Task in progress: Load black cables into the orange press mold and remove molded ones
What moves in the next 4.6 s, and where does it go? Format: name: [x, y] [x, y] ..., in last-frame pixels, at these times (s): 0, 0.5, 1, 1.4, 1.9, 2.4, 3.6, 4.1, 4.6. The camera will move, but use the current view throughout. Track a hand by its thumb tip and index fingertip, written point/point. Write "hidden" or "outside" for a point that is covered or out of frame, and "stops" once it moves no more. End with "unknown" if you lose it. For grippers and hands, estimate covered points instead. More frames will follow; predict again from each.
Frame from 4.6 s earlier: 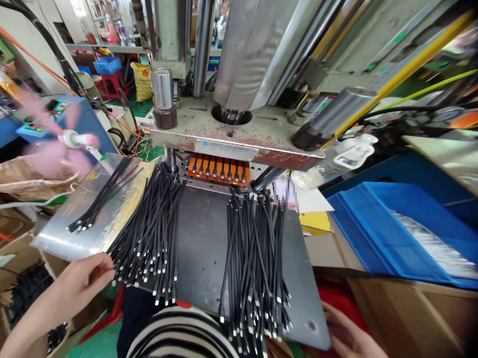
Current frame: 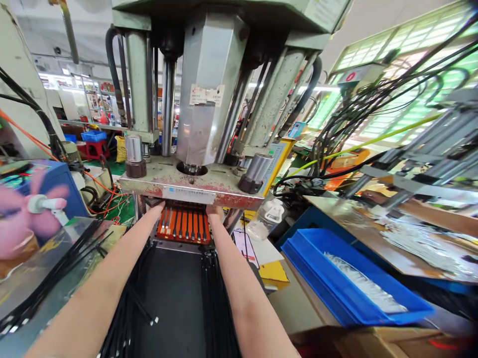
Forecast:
bunch of molded black cables: [184, 219] [184, 219] [185, 219] [188, 233] [123, 235] [62, 237] hidden hidden hidden
black cable with metal plug: [140, 301] [140, 301] [140, 301] [140, 301] [140, 301] [140, 301] [164, 218] [167, 217] [167, 228]
black cable with metal plug: hidden hidden hidden hidden hidden hidden [173, 202] [172, 200] [172, 225]

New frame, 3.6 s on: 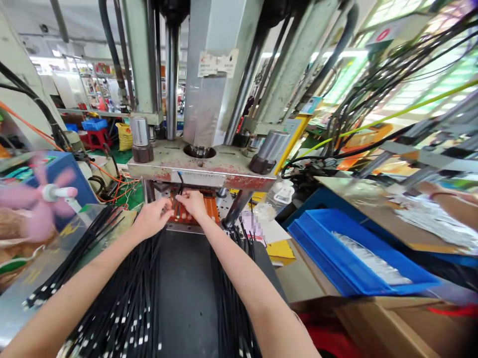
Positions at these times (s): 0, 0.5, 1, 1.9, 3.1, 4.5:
black cable with metal plug: [181, 186] [179, 184] [179, 208] [180, 204] stops
black cable with metal plug: hidden hidden hidden [158, 232] [188, 243] [185, 210]
black cable with metal plug: hidden hidden hidden [226, 260] [196, 248] [190, 211]
left hand: [171, 209]/[173, 203] [174, 233]/[182, 217] [187, 190]/[189, 189] [158, 223]/[158, 226] [207, 211]/[203, 218] [194, 193]/[194, 189]
right hand: [177, 196]/[179, 200] [180, 204]/[179, 203] [180, 203]/[184, 202] [229, 241]/[227, 244] [194, 233]/[195, 240] [193, 204]/[195, 204]

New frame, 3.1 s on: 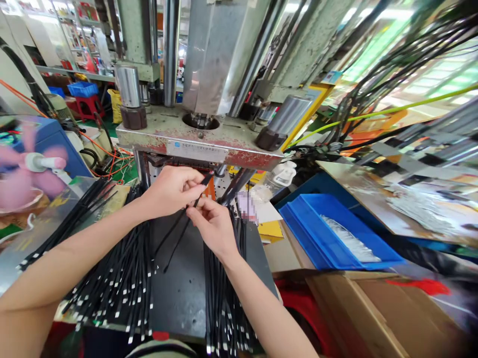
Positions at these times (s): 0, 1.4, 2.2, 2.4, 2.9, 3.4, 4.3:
black cable with metal plug: [178, 219] [179, 187] [182, 178] stops
black cable with metal plug: [187, 225] [184, 188] [187, 178] stops
black cable with metal plug: hidden hidden [154, 200] [165, 202] [198, 221] [196, 180] [192, 188]
black cable with metal plug: hidden hidden hidden [217, 236] [206, 230] [201, 183] [198, 189]
left hand: [202, 187]/[197, 194] [190, 170]/[190, 166] [153, 202]/[151, 205] [166, 206]/[165, 206] [211, 211]/[202, 217] [208, 172]/[209, 161] unknown
right hand: [186, 209]/[187, 217] [188, 181]/[190, 182] [215, 238]/[216, 243] [217, 226]/[217, 231] [208, 211]/[210, 217] [197, 177]/[198, 181] [196, 181]/[198, 183]

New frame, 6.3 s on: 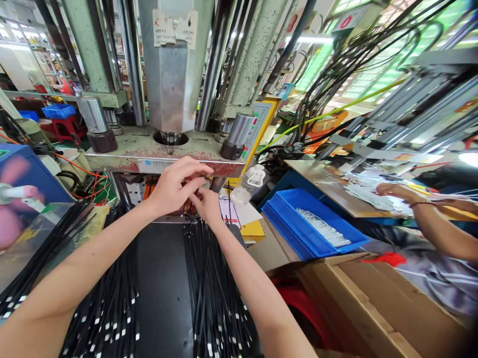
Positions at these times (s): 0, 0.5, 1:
left hand: [200, 181]/[206, 175] [189, 217]/[193, 204] [193, 183]/[191, 177]
right hand: [188, 195]/[188, 199] [192, 191]/[188, 189] [185, 202]/[182, 197]

